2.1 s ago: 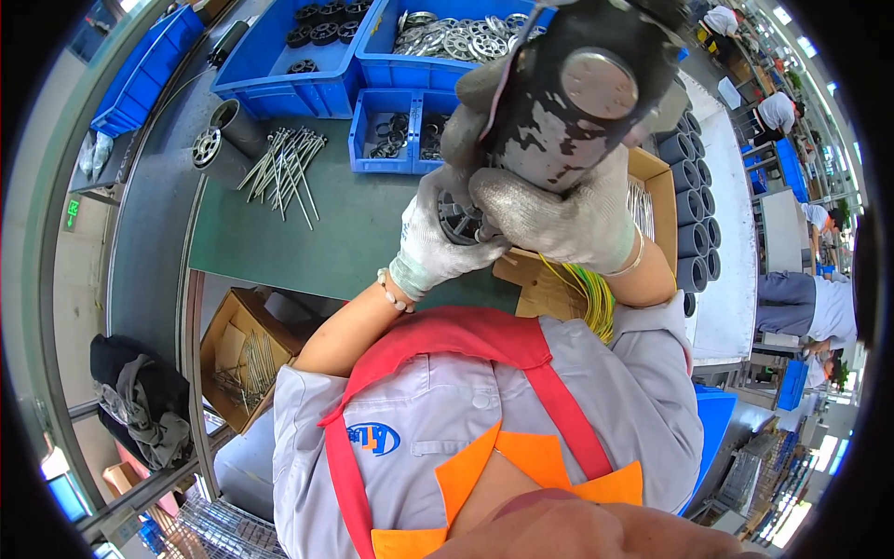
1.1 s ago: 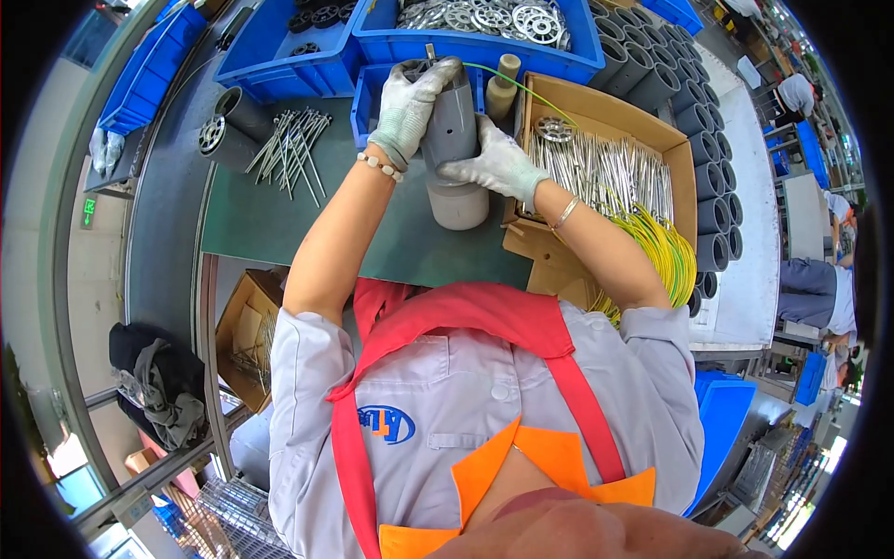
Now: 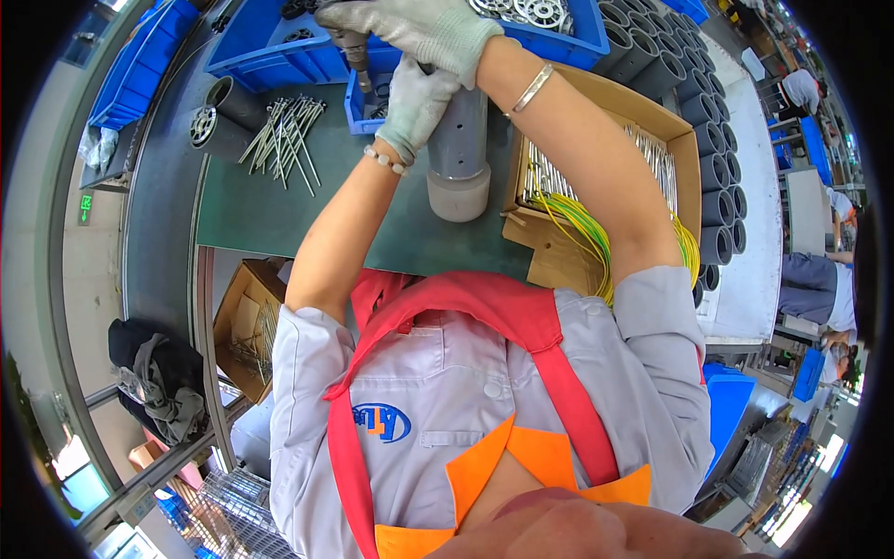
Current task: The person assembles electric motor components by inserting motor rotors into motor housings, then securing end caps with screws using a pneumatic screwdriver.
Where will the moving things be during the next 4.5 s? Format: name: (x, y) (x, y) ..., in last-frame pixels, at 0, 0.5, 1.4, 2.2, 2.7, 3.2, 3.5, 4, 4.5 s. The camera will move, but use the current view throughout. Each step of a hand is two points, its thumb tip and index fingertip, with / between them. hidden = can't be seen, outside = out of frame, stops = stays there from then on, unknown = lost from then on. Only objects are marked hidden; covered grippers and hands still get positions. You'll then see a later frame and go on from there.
pneumatic screwdriver: (349, 35) (479, 17) (569, 5) (628, 80) (633, 25) (495, 21) (572, 41) outside outside
assembled grey motor with ground wire: (455, 123) (431, 151) (426, 156) (433, 170) (428, 162) (450, 144) (478, 155) (409, 79) (219, 259)
left hand: (465, 71)/(448, 54) (501, 208)/(459, 122) (506, 211)/(458, 120) (509, 209)/(465, 124) (514, 218)/(462, 122) (504, 219)/(451, 127) (495, 221)/(443, 132) (409, 72)/(422, 52) (235, 218)/(256, 184)
right hand: (309, 27)/outside outside (469, 8)/outside (449, 159)/(436, 21) (502, 35)/outside (457, 25)/outside outside (529, 165)/(519, 142) (395, 261)/(389, 239)

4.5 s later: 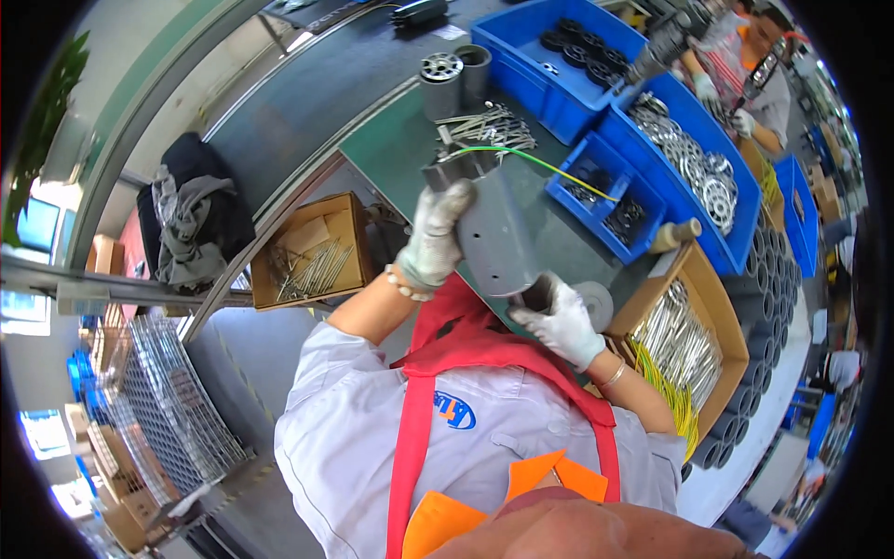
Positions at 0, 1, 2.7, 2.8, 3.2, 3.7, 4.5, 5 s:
assembled grey motor with ground wire: (486, 224) (300, 129) (343, 110) stops
left hand: (461, 183)/(482, 169) (330, 118)/(307, 95) (518, 173)/(526, 151) (560, 187)/(570, 174) (587, 179)/(586, 172) (576, 178)/(581, 164) (566, 295)/(586, 295) (560, 319)/(605, 293)
right hand: (520, 312)/(525, 291) (586, 294)/(584, 283) (726, 200)/(735, 196) (725, 193)/(740, 189) (583, 312)/(590, 287) (578, 343)/(592, 323) (614, 378)/(620, 368) (628, 395)/(637, 385)

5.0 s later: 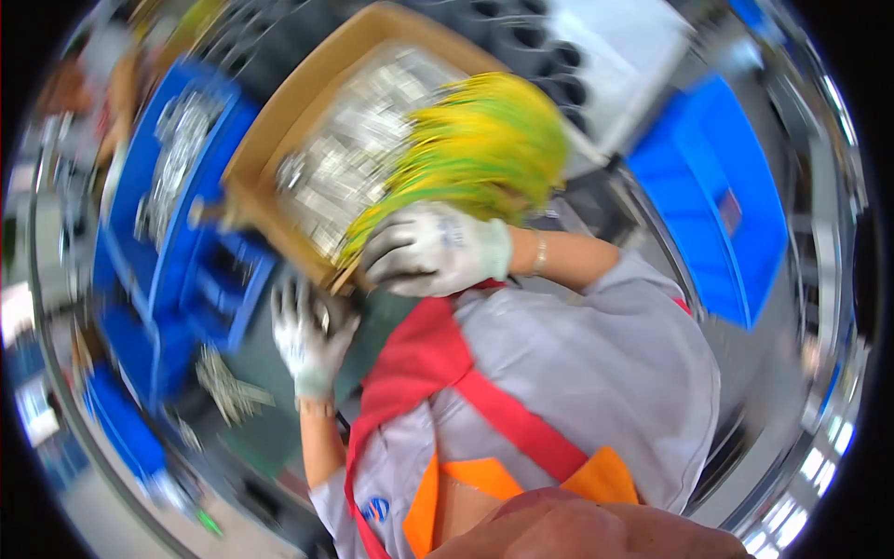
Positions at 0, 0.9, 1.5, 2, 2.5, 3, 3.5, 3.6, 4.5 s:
rotor with copper windings: hidden (720, 219) (715, 213) (729, 142) (370, 355) (310, 385) (250, 436) (234, 451) (263, 405)
left hand: (350, 323)/(309, 284) (335, 315)/(296, 289) (342, 309)/(307, 283) (355, 305)/(314, 282) (363, 313)/(303, 288) (353, 331)/(291, 323) (351, 325)/(301, 304) (350, 323)/(300, 303) (347, 310)/(290, 296)
right hand: (398, 286)/(383, 275) (714, 199)/(717, 201) (706, 193)/(717, 189) (743, 114)/(725, 100) (417, 285)/(387, 231) (376, 325)/(346, 297) (326, 375)/(290, 365) (307, 369)/(273, 360) (301, 331)/(273, 323)

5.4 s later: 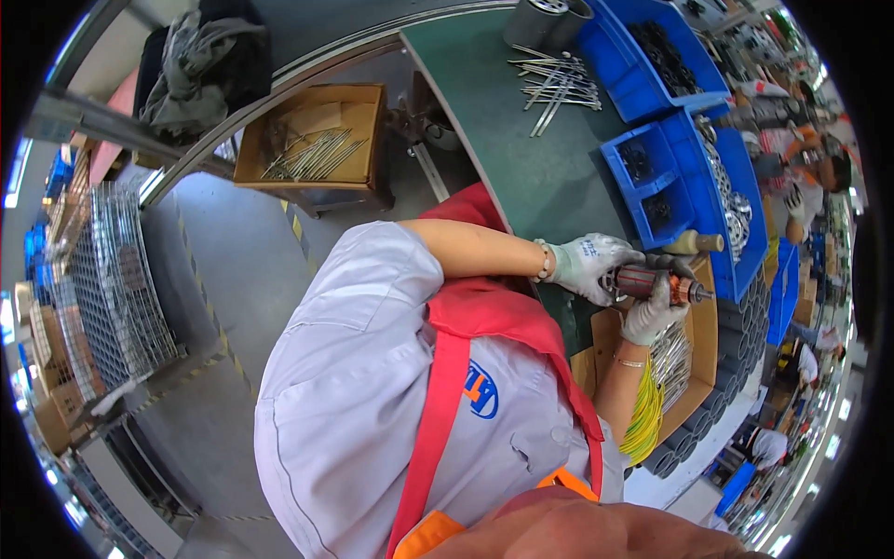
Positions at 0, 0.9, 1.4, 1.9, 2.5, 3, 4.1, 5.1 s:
beige plastic guide sleeve: (693, 243) (756, 308) (728, 304) (728, 304) (728, 304) (688, 298) (725, 295) (680, 248)
grey cylindrical motor housing: hidden hidden hidden (661, 476) (723, 389) (813, 326) (653, 279) (654, 286)
left hand: (611, 303)/(637, 264) (583, 293)/(610, 256) (555, 260)/(576, 212) (584, 328)/(593, 330) (627, 405)/(681, 366) (721, 319)/(782, 259) (597, 301)/(637, 257) (599, 317)/(644, 262)
right hand: (660, 273)/(673, 261) (786, 314)/(792, 299) (686, 426)/(694, 425) (659, 471)/(654, 480) (690, 387)/(706, 353) (668, 307)/(704, 278) (736, 312)/(776, 287) (693, 248)/(714, 243)

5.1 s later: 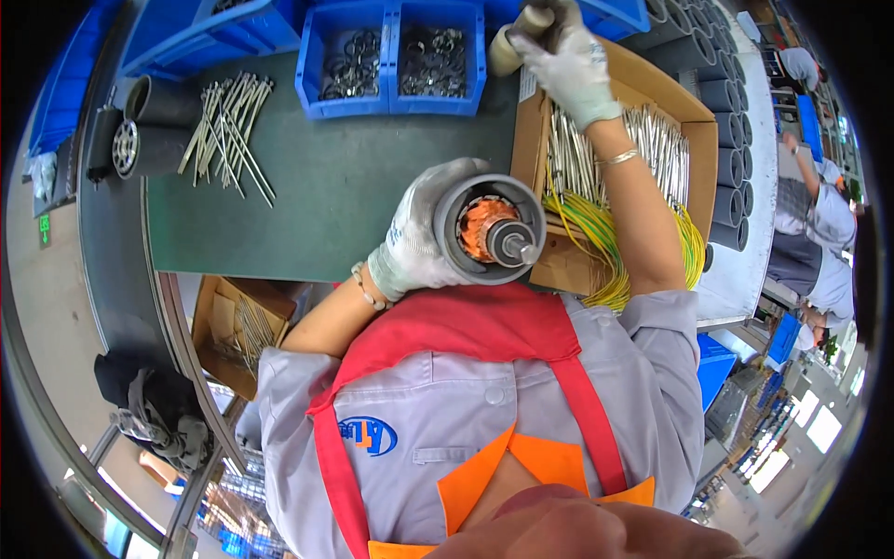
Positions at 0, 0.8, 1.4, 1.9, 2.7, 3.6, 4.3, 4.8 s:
rotor with copper windings: (493, 232) (496, 229) (480, 219) (491, 236) stops
black spoked end cap: outside outside outside (230, 3) (230, 8) outside outside outside
left hand: (490, 272)/(469, 170) (471, 252)/(438, 165) (454, 251)/(425, 160) (166, 25)/(159, 10) (234, 22)/outside outside outside outside
right hand: (520, 43)/(537, 4) (486, 280)/(476, 158) (423, 70)/(417, 66) (377, 54)/(371, 52) (407, 59)/(401, 58) (427, 59)/(418, 54) (414, 59)/(402, 55) (410, 60)/(401, 56)

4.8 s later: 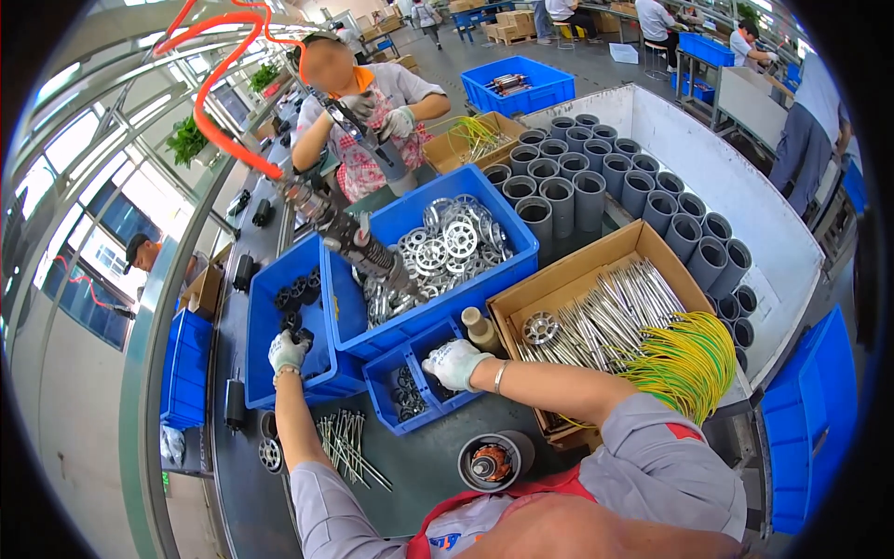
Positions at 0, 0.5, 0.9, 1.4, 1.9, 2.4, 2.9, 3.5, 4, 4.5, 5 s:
grey cylindrical motor housing: (496, 460) (496, 460) (496, 460) (496, 460) (496, 460) (480, 463) (476, 467) (481, 465) (497, 457) stops
black spoked end cap: (302, 340) (245, 380) (314, 471) (360, 461) (481, 408) (505, 437) (479, 465) stops
long steel bolt with washer: hidden hidden hidden hidden hidden hidden hidden hidden (368, 467) (354, 463) (383, 437)
long steel bolt: hidden hidden hidden hidden hidden hidden hidden hidden hidden (595, 322) (608, 303)
left hand: (306, 341)/(291, 336) (241, 384)/(241, 377) (319, 501)/(317, 480) (352, 485)/(363, 441) (418, 478)/(388, 429) (504, 481)/(481, 448) (469, 514)/(419, 429) (471, 466)/(454, 435) (368, 448)/(366, 456) (362, 465)/(361, 446) (412, 446)/(415, 426)
right hand: (440, 370)/(436, 368) (440, 373)/(433, 369) (441, 366)/(431, 359) (522, 456)/(495, 456) (501, 452)/(471, 342) (526, 462)/(497, 406) (518, 493)/(464, 441) (510, 490)/(482, 435) (528, 490)/(489, 423) (588, 338)/(604, 319) (604, 314)/(598, 305)

